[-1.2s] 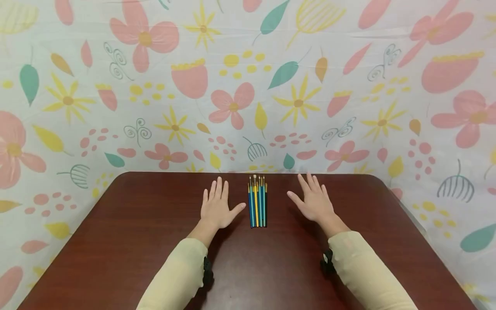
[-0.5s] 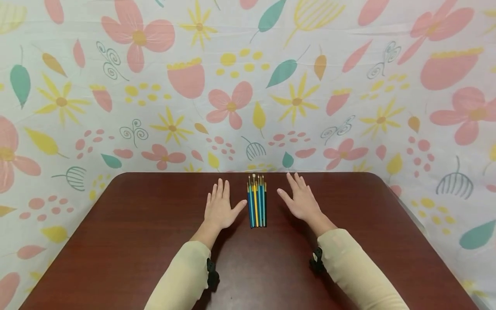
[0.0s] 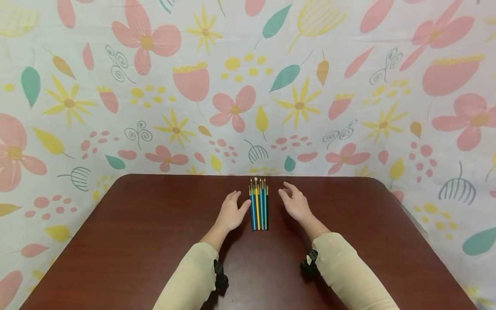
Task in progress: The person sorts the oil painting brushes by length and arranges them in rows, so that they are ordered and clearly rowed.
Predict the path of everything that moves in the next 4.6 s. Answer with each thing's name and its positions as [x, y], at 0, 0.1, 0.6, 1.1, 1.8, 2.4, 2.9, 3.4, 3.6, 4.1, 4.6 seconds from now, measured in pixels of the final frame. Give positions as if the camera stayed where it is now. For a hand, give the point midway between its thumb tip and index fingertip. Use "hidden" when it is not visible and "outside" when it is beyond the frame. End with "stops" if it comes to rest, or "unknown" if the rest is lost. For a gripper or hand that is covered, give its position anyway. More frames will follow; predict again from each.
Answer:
black paintbrush: [268, 206] [268, 206] [268, 206] [268, 206] [266, 206] [266, 207] [275, 205] [290, 200] [295, 199] [307, 197] [310, 193]
left hand: [253, 195] [254, 195] [252, 198] [253, 200] [254, 200] [254, 200] [253, 200] [255, 201] [258, 205] stops
right hand: [290, 186] [290, 187] [286, 193] [283, 195] [274, 199] [274, 199] [284, 196] [299, 191] [303, 191] [317, 189] [320, 186]

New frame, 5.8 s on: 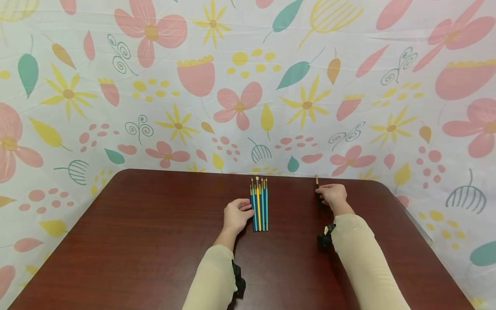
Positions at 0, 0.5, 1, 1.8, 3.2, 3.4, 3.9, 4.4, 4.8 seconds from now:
right hand: [326, 188] [328, 190] [330, 189] [321, 183] [286, 185] [285, 186] [282, 188] [278, 191] [275, 194]

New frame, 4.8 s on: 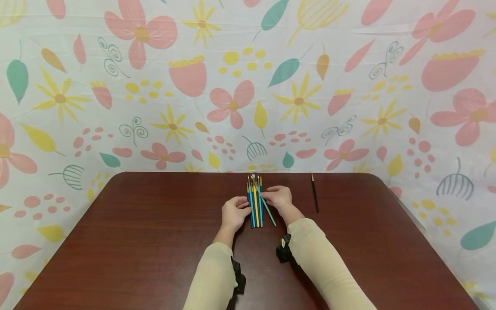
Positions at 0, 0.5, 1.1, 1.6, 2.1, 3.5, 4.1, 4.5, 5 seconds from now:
long light green paintbrush: [266, 204] [264, 204] [268, 204] [274, 199] [284, 198] [315, 208] [323, 214] [328, 220] [332, 230]
right hand: [271, 191] [272, 191] [275, 190] [282, 188] [292, 189] [319, 186] [325, 191] [331, 195] [333, 203]

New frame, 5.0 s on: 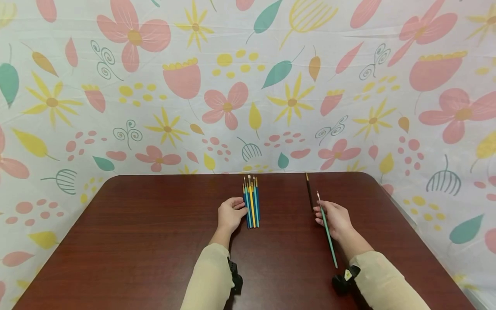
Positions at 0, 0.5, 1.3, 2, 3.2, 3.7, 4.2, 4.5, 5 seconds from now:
long light green paintbrush: [326, 227] [327, 234] [325, 242] [326, 244] [315, 222] stops
right hand: [328, 201] [329, 205] [326, 215] [325, 220] [319, 197] [295, 187] [280, 177] [274, 173] [271, 176]

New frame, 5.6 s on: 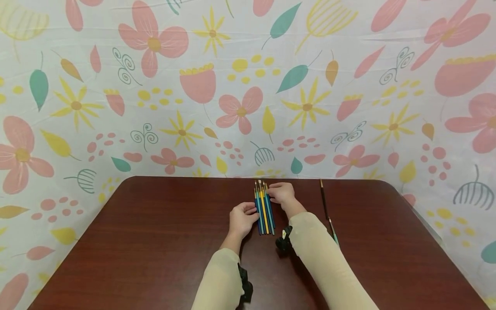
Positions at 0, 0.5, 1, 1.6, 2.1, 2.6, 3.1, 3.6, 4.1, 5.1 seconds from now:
dark blue paintbrush: [269, 208] [270, 207] [274, 207] [289, 205] [298, 203] [309, 200] [326, 199] [335, 196] [332, 196] [328, 197]
right hand: [277, 187] [274, 191] [278, 188] [290, 185] [299, 187] [313, 184] [331, 184] [342, 183] [342, 183] [337, 186]

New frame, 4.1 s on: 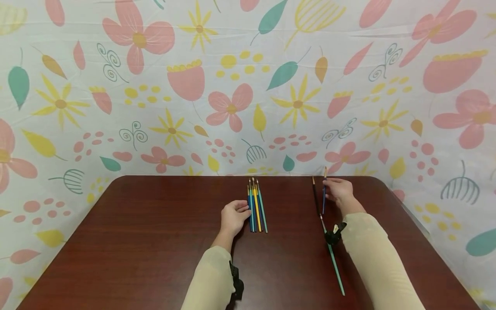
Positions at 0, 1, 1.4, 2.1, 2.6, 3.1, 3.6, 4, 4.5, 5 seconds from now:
black paintbrush: [316, 196] [316, 196] [312, 196] [308, 195] [308, 195] [309, 192] [304, 194] [297, 193] [308, 194] [307, 195]
dark blue paintbrush: [324, 193] [320, 195] [318, 196] [318, 196] [320, 205] [320, 205] hidden hidden hidden hidden
right hand: [334, 180] [328, 183] [329, 184] [326, 184] [320, 179] [322, 179] [310, 180] [303, 181] [315, 179] [312, 179]

